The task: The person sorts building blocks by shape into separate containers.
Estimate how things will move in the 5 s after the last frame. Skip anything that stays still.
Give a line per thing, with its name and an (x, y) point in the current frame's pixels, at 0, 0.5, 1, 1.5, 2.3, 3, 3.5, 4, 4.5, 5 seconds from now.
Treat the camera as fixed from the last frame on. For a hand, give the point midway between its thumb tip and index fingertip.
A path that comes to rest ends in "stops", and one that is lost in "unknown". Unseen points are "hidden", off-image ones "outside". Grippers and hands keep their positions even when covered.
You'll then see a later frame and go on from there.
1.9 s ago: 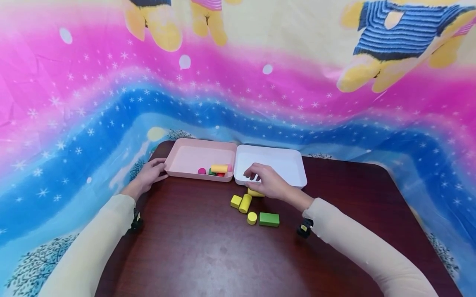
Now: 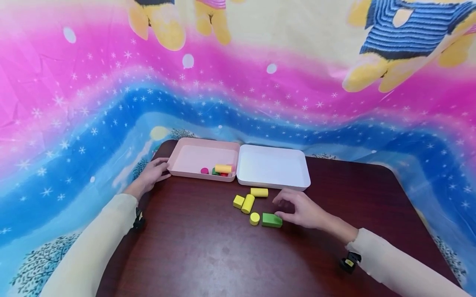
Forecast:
green rectangular block: (271, 220) (271, 220) (272, 220) (272, 220) (272, 220) (273, 212) (268, 198) (260, 189) (252, 179) (246, 168)
right hand: (277, 211) (276, 218) (276, 222) (276, 223) (275, 224) (277, 215) (272, 200) (265, 190) (256, 180) (251, 169)

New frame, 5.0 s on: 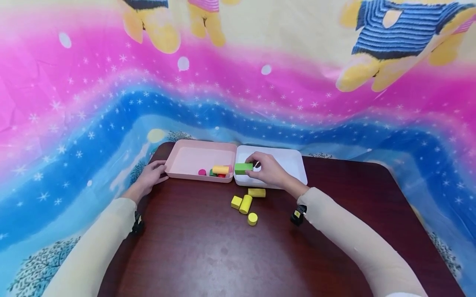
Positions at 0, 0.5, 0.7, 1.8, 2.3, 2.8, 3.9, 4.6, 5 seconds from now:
green rectangular block: (243, 168) (239, 161) (237, 159) (226, 158) (226, 160) (229, 164) stops
right hand: (247, 169) (242, 162) (240, 160) (229, 158) (230, 160) (229, 159) (242, 160) (259, 170) (268, 175)

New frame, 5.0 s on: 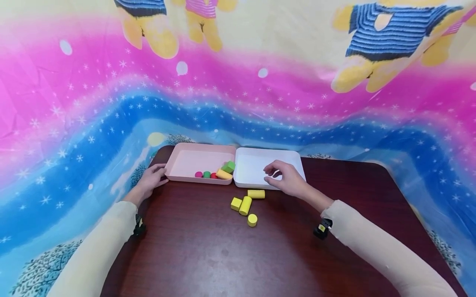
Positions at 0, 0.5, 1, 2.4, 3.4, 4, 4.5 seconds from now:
left hand: (168, 166) (167, 167) (168, 167) (166, 162) (219, 163) (238, 191) (242, 200)
right hand: (267, 176) (278, 179) (292, 182) (309, 172) (310, 166) (307, 161) (305, 160)

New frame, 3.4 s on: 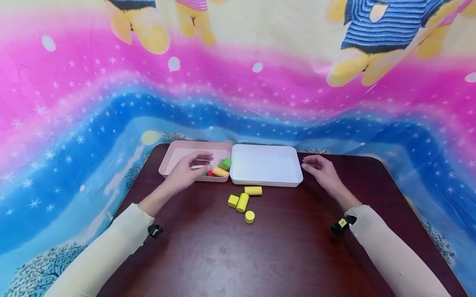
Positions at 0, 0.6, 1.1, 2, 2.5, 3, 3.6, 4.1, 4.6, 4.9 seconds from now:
yellow cube block: (233, 201) (233, 201) (233, 201) (233, 200) (233, 200) (234, 200) (232, 196) (233, 188) (237, 177) (241, 171)
left hand: (214, 161) (234, 189) (238, 198) (237, 201) (236, 201) (236, 201) (234, 196) (236, 189) (240, 177) (243, 172)

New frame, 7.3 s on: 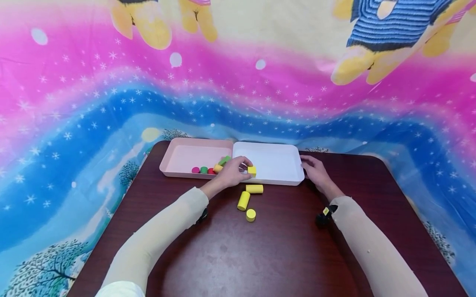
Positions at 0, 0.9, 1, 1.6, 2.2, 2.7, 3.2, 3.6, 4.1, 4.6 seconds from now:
left hand: (254, 172) (255, 173) (255, 174) (252, 179) (251, 185) (249, 191) (248, 197) (248, 198) stops

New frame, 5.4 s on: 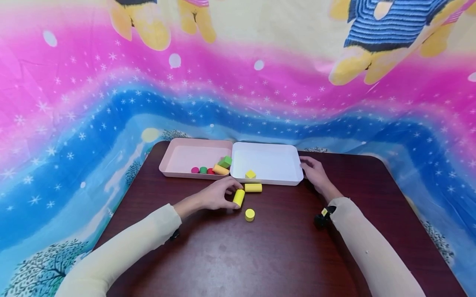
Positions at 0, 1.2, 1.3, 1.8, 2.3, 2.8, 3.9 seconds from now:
long yellow cylinder block: (238, 198) (237, 191) (238, 191) (240, 182) (246, 174) (246, 168) (243, 167)
left hand: (243, 199) (241, 192) (242, 191) (244, 183) (250, 174) (250, 168) (247, 168)

